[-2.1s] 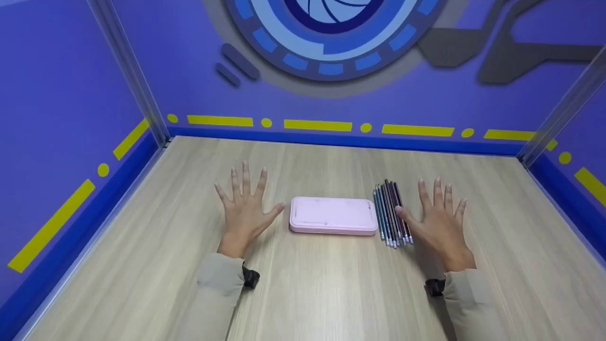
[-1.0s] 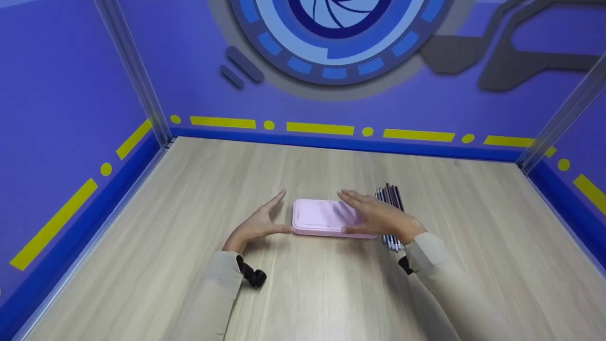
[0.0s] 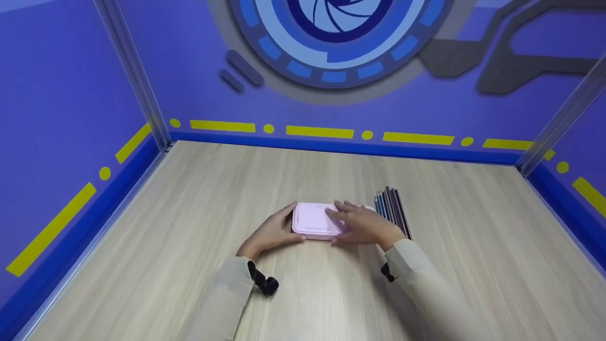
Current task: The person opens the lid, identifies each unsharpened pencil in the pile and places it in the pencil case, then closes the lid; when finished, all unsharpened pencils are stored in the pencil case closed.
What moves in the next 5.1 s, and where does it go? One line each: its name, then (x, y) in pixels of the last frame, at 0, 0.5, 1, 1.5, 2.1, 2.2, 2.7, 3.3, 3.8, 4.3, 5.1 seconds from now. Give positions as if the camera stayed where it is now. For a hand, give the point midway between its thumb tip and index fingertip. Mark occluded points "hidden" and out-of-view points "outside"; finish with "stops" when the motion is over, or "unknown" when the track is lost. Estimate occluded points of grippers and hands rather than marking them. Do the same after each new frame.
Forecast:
pink pencil case: (334, 221) (335, 221) (334, 222) (336, 222) (336, 221) (336, 220) (336, 218) (336, 213) (335, 207) (335, 209) hidden
right hand: (333, 229) (334, 230) (332, 229) (346, 221) (362, 206) (362, 206) (373, 199) (376, 185) (381, 173) (376, 178) (385, 191)

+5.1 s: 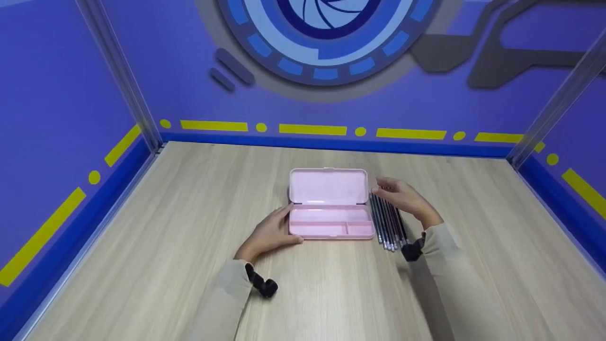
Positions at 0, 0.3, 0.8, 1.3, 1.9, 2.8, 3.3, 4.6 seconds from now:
dark purple pencil: hidden (400, 216) (400, 216) (401, 216) (403, 215) (398, 204) (372, 194) (329, 219)
right hand: (379, 188) (392, 199) (402, 212) (404, 218) (405, 220) (400, 207) (378, 201) (338, 214)

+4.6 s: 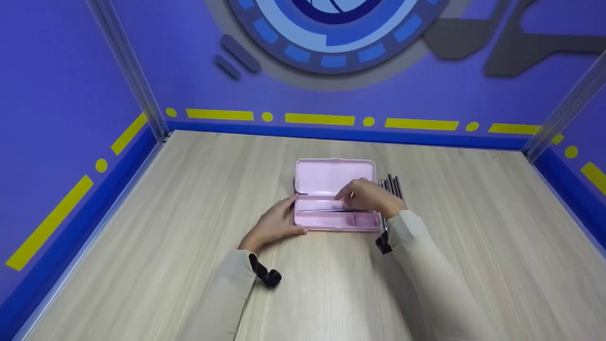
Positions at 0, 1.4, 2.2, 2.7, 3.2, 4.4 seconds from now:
red pencil: (404, 208) (404, 208) (407, 207) (408, 204) (396, 187) (346, 195)
right hand: (344, 205) (409, 206) (409, 213) (410, 209) (401, 195) (357, 201)

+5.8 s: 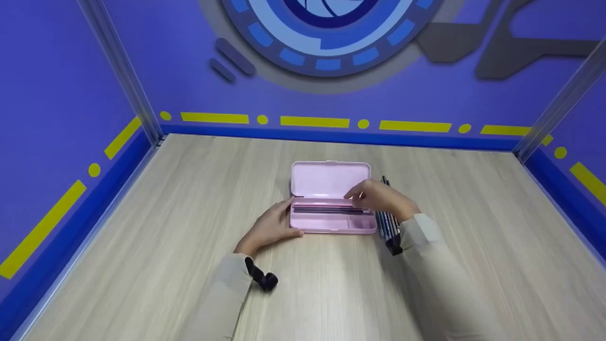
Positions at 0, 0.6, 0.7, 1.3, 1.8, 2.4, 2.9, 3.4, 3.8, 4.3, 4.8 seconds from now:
dark navy pencil: (397, 212) (397, 212) (397, 212) (397, 212) (401, 210) (402, 209) (396, 201) (383, 192) (366, 190) (351, 194) (335, 197)
right hand: (353, 207) (384, 204) (388, 205) (400, 212) (402, 214) (402, 212) (399, 205) (387, 197) (373, 196) (359, 200) (344, 201)

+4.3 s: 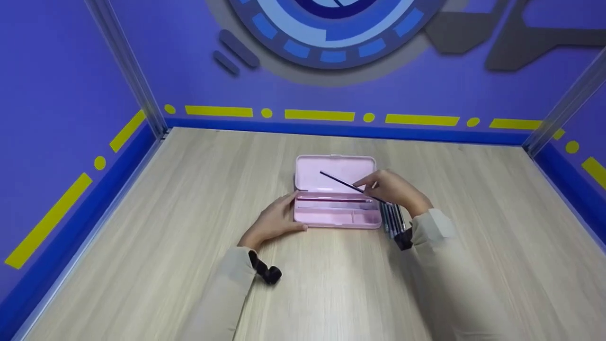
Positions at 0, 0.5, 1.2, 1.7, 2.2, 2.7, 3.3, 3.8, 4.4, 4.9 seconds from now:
dark navy pencil: (356, 189) (339, 191) (336, 205) stops
black pencil: (397, 201) (397, 201) (397, 201) (397, 201) (397, 201) (400, 201) (403, 204) (399, 196) (383, 184) (364, 188)
right hand: (364, 194) (349, 195) (364, 195) (391, 195) (403, 204) (403, 208) (405, 209) (404, 203) (391, 193) (373, 195)

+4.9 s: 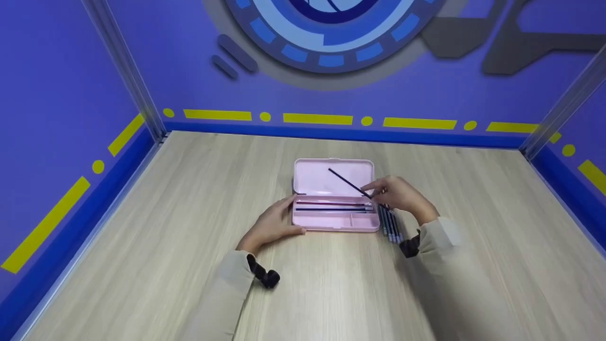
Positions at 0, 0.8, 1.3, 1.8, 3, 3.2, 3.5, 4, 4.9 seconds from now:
black pencil: (362, 191) (339, 198) (334, 205) stops
gold pencil: (393, 210) (393, 210) (393, 210) (393, 210) (393, 210) (394, 209) (397, 208) (398, 208) (395, 196)
right hand: (371, 198) (352, 202) (348, 203) (358, 200) (396, 210) (397, 211) (398, 213) (399, 212) (400, 201)

